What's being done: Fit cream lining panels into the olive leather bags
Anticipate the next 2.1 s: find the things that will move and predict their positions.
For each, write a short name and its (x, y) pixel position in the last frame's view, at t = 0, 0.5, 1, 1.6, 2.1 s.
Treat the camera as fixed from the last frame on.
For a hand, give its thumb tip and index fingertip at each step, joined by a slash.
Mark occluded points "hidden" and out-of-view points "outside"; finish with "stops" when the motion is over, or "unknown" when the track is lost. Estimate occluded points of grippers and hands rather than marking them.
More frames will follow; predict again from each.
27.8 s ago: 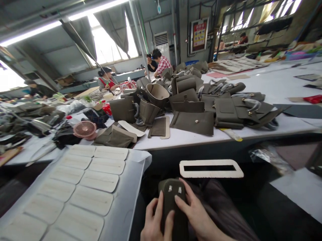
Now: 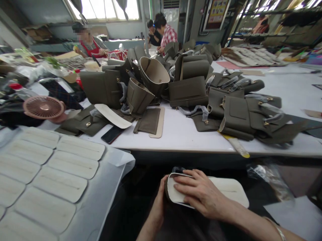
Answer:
cream lining panel with olive divider: (207, 191) (211, 191) (216, 190) stops
left hand: (162, 180)/(171, 175) (169, 177)/(174, 174) (168, 177)/(173, 172) (168, 178)/(173, 174) (169, 180)/(176, 177)
right hand: (186, 199)/(174, 189) (191, 198)/(178, 188) (194, 195)/(183, 188) (194, 199)/(182, 191) (193, 199)/(179, 190)

